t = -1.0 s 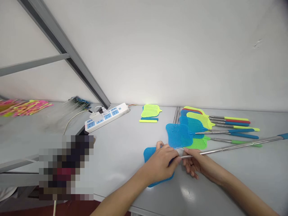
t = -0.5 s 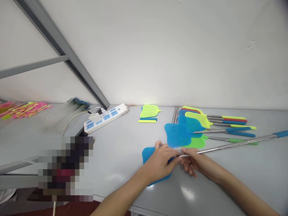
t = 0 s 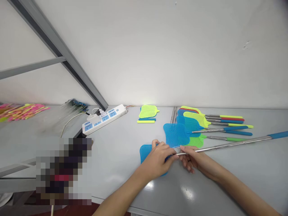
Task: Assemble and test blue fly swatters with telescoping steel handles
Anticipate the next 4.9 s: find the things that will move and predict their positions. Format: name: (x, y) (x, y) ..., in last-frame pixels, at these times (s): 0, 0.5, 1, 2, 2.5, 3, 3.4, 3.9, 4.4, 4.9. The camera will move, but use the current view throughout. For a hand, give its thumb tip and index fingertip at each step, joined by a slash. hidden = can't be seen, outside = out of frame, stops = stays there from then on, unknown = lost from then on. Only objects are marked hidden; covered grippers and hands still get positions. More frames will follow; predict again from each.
blue fly swatter with telescoping steel handle: (202, 150) (194, 142) (191, 139) (180, 145) (179, 148) (182, 153) (179, 151) (174, 144) (173, 145) (176, 147)
left hand: (177, 156)/(176, 160) (170, 148)/(171, 151) (165, 145)/(168, 147) (163, 139)/(172, 147) (158, 142)/(157, 156) (162, 144)/(160, 158) (159, 139)/(161, 157) (143, 133)/(153, 150) (145, 134)/(153, 150) (156, 140)/(157, 157)
right hand: (182, 146)/(181, 160) (190, 136)/(189, 146) (198, 132)/(194, 137) (199, 139)/(194, 143) (192, 140)/(199, 158) (186, 147)/(196, 166) (187, 143)/(192, 159) (196, 137)/(205, 153) (197, 137)/(204, 153) (199, 137)/(206, 154)

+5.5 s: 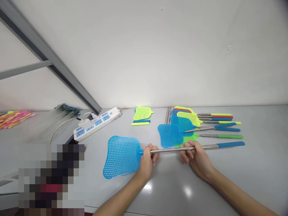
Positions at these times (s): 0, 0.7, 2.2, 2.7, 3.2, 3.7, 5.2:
left hand: (152, 144)/(153, 161) (150, 142)/(152, 161) (146, 142)/(152, 157) (149, 143)/(154, 159) (150, 143)/(154, 160) (150, 144)/(154, 160) (156, 145)/(159, 162)
right hand: (188, 140)/(195, 156) (185, 139)/(192, 155) (195, 136)/(202, 151) (190, 138)/(197, 154) (190, 139)/(197, 154) (191, 139)/(197, 154) (188, 139)/(195, 153)

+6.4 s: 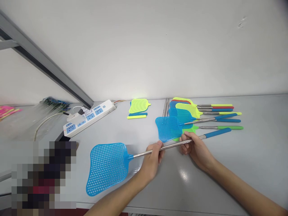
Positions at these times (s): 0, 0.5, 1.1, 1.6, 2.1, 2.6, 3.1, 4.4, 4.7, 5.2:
blue fly swatter with telescoping steel handle: (163, 149) (162, 149) (162, 151) (162, 152) (162, 152) (162, 154) (163, 156) (162, 158) (161, 155) (160, 154)
left hand: (160, 141)/(161, 159) (161, 141)/(162, 159) (162, 145)/(164, 162) (163, 146)/(164, 161) (163, 146)/(164, 162) (164, 147)/(165, 163) (167, 148)/(167, 165) unknown
right hand: (184, 132)/(190, 146) (184, 131)/(190, 146) (185, 131)/(191, 145) (185, 131)/(191, 145) (185, 130)/(191, 144) (186, 131)/(192, 144) (185, 131)/(191, 144) (180, 138)/(186, 156) (179, 137)/(184, 156) (178, 138)/(182, 156)

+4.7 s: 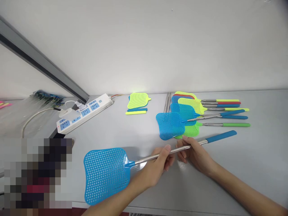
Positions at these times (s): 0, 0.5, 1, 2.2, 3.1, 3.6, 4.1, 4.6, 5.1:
blue fly swatter with telescoping steel handle: (162, 155) (161, 154) (161, 155) (162, 163) (169, 141) (172, 143) stops
left hand: (167, 147)/(170, 167) (169, 145)/(168, 165) (168, 146)/(168, 167) (172, 151)/(170, 176) (153, 135)/(157, 154) (158, 136)/(161, 157) (158, 138)/(163, 159) stops
right hand: (182, 136)/(187, 156) (181, 137)/(185, 156) (181, 137)/(185, 156) (179, 144)/(187, 168) (187, 131)/(195, 148) (188, 130)/(195, 147) stops

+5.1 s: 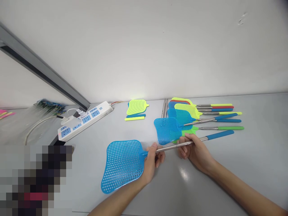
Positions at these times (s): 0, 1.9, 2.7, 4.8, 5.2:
blue fly swatter with telescoping steel handle: (170, 148) (173, 154) (173, 153) (176, 155) (176, 155)

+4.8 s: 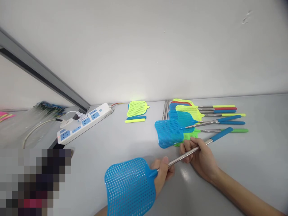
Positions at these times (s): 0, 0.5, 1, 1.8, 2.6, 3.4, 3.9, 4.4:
blue fly swatter with telescoping steel handle: (178, 160) (178, 159) (178, 160) (175, 164) (172, 163) (170, 163) (170, 163) (171, 166)
left hand: (165, 156)/(166, 181) (164, 155)/(166, 176) (166, 157)/(168, 181) (166, 159)/(166, 188) (170, 156)/(169, 180) (174, 158)/(174, 177) (175, 158)/(174, 178) (178, 160)/(178, 181)
right hand: (191, 137)/(196, 154) (190, 138)/(196, 155) (190, 138)/(197, 154) (189, 139)/(196, 159) (183, 140)/(188, 162) (181, 141)/(183, 160) stops

